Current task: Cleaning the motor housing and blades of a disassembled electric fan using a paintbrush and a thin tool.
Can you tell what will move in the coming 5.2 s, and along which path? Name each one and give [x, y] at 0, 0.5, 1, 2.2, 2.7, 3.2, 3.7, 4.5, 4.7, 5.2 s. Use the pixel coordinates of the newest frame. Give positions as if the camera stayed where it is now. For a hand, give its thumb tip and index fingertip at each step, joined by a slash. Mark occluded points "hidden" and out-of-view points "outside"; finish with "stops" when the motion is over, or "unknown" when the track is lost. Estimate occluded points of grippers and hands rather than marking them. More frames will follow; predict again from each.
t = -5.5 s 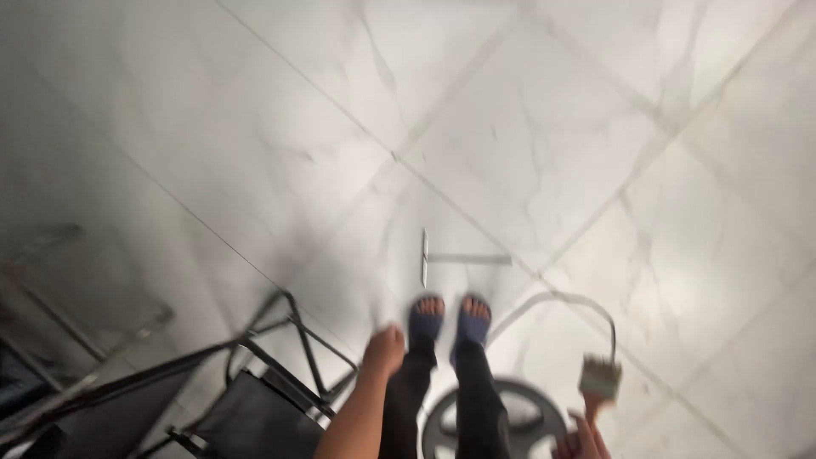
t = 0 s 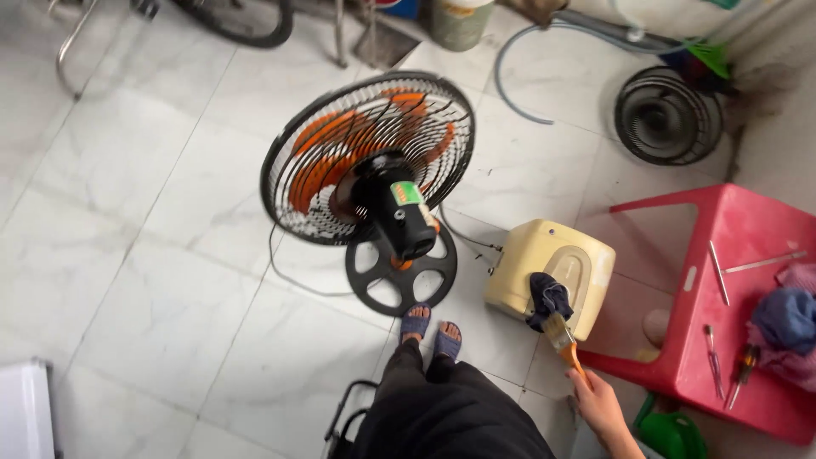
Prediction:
paintbrush with orange handle: [567, 347] [468, 259] [410, 188] [316, 161] [339, 106] [364, 98] [401, 101] [480, 90] [473, 103] [492, 89]
right hand: [570, 371]/[566, 387] [480, 295]/[484, 276] [421, 226]/[429, 201] [318, 165]/[317, 161] [342, 94]/[347, 99] [372, 86]/[371, 96] [408, 105]/[406, 108] [494, 79]/[487, 93] [500, 96]/[492, 104] [496, 66]/[490, 93]

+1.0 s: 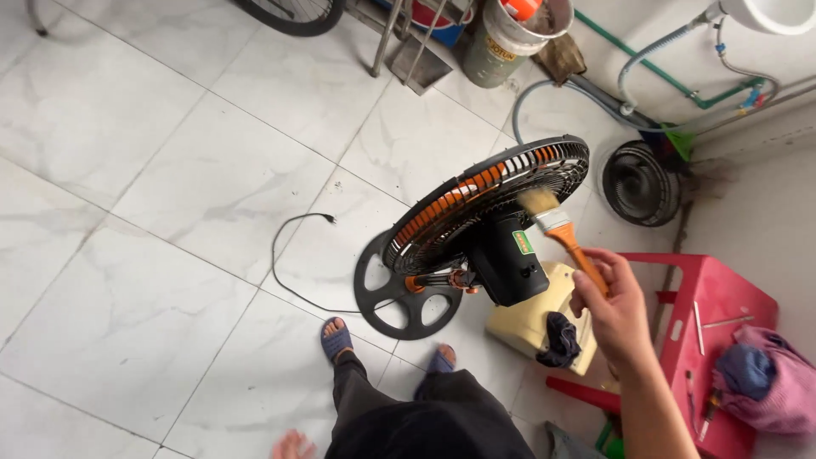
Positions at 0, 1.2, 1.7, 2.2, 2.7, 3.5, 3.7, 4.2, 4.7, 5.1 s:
paintbrush with orange handle: [565, 236] [502, 199] [553, 154] [569, 150] [575, 153] [608, 149] [597, 159] [620, 151] [628, 147] [625, 162]
left hand: [293, 429]/[285, 426] [420, 230]/[431, 194] [418, 230]/[429, 191] [419, 230]/[423, 189] [419, 218]/[402, 184] [538, 284]/[504, 252] [536, 283]/[506, 252] stops
right hand: [579, 275]/[585, 251] [505, 204]/[504, 199] [566, 145]/[566, 150] [587, 142]/[579, 150] [580, 158]/[578, 161] [623, 143]/[609, 152] [618, 158]/[606, 161] [632, 133]/[615, 154] [636, 129]/[632, 155] [638, 139]/[633, 162]

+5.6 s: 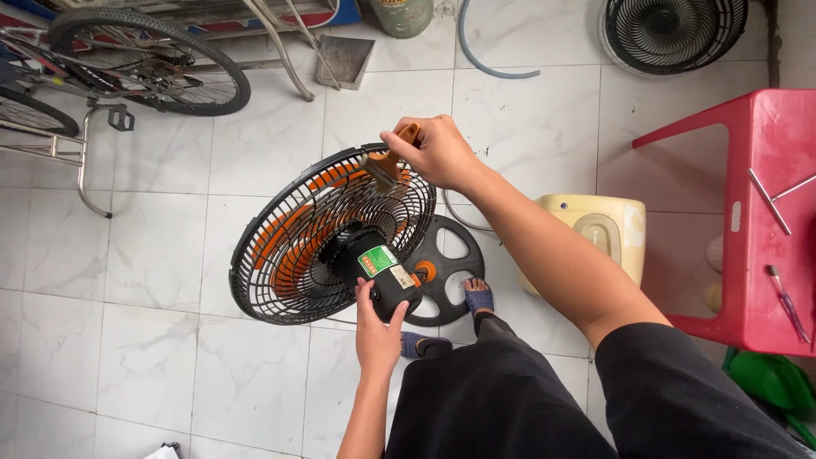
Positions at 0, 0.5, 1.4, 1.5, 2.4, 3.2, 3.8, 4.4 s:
paintbrush with orange handle: [391, 158] [385, 168] [405, 195] [351, 248] [338, 263] [355, 272] [377, 255] [395, 237]
left hand: [404, 303]/[371, 284] [405, 304]/[372, 285] [404, 302]/[373, 282] [404, 300]/[374, 283] [416, 295]/[387, 269] [410, 302]/[373, 277] [404, 306]/[370, 282] [399, 310]/[366, 284]
right hand: [388, 136]/[396, 152] [379, 146]/[389, 160] [420, 219]/[413, 206] [372, 269]/[363, 258] [361, 279]/[348, 271] [365, 288]/[356, 274] [387, 274]/[378, 261] [406, 251]/[399, 243]

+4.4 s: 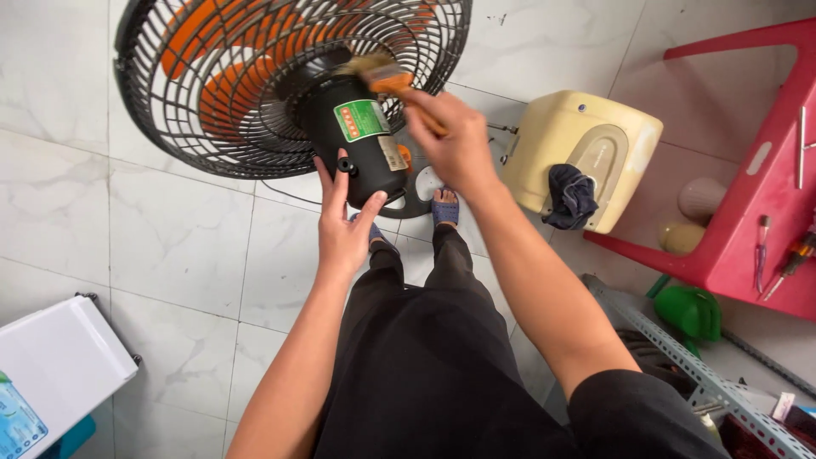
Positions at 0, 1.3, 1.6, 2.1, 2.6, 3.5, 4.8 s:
paintbrush with orange handle: [396, 87] [399, 83] [405, 79] [408, 105] [403, 90] [423, 89] [399, 90]
right hand: [407, 112]/[401, 97] [432, 83]/[409, 103] [433, 96]/[414, 88] [418, 134]/[419, 114] [404, 118]/[403, 101] [430, 121]/[433, 106] [412, 109]/[408, 92]

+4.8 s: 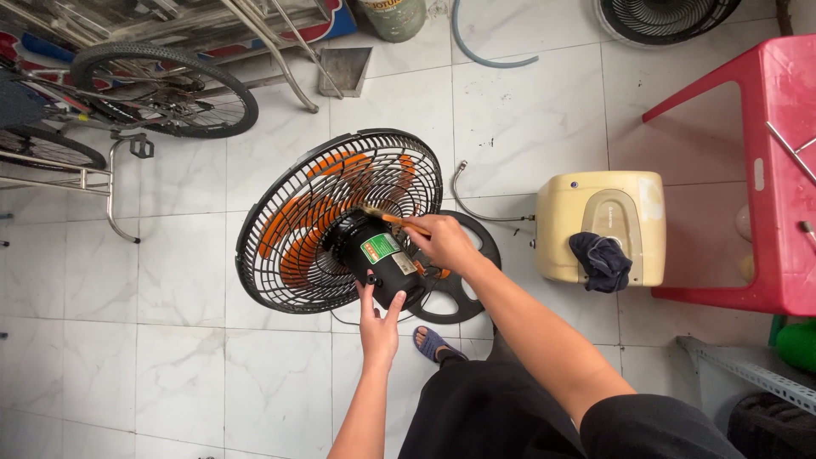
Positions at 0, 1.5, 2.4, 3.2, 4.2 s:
paintbrush with orange handle: [395, 221] [394, 212] [358, 253] [334, 262] [336, 266]
left hand: [401, 290]/[370, 270] [402, 291]/[368, 271] [401, 294]/[368, 277] [401, 306]/[387, 275] outside/[357, 457]
right hand: [407, 230]/[402, 220] [393, 213]/[390, 207] [366, 272]/[352, 266] [341, 280]/[327, 274] [339, 292]/[331, 272]

